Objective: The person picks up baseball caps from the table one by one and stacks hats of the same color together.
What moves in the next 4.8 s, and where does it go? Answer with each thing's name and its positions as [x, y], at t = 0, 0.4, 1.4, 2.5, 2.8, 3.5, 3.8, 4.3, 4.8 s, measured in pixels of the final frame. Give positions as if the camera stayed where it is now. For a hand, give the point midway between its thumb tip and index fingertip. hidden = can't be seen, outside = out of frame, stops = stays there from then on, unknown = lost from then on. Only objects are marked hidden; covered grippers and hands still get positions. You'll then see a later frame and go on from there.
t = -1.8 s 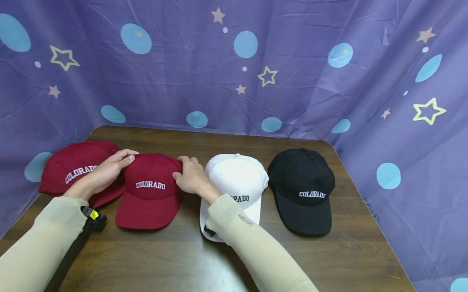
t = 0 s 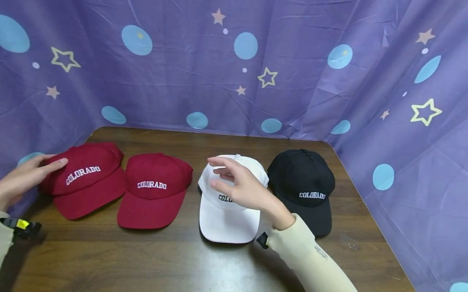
red Colorado baseball cap: [83, 177] [81, 180] [93, 188] [142, 222] [145, 218] [140, 189] [142, 188] [145, 192] [147, 194]
left hand: [56, 159] [52, 160] [62, 154] [121, 189] [119, 180] [125, 151] [129, 151] [133, 156] [133, 160]
right hand: [204, 172] [206, 173] [190, 168] [166, 197] [165, 188] [161, 159] [163, 160] [165, 164] [167, 162]

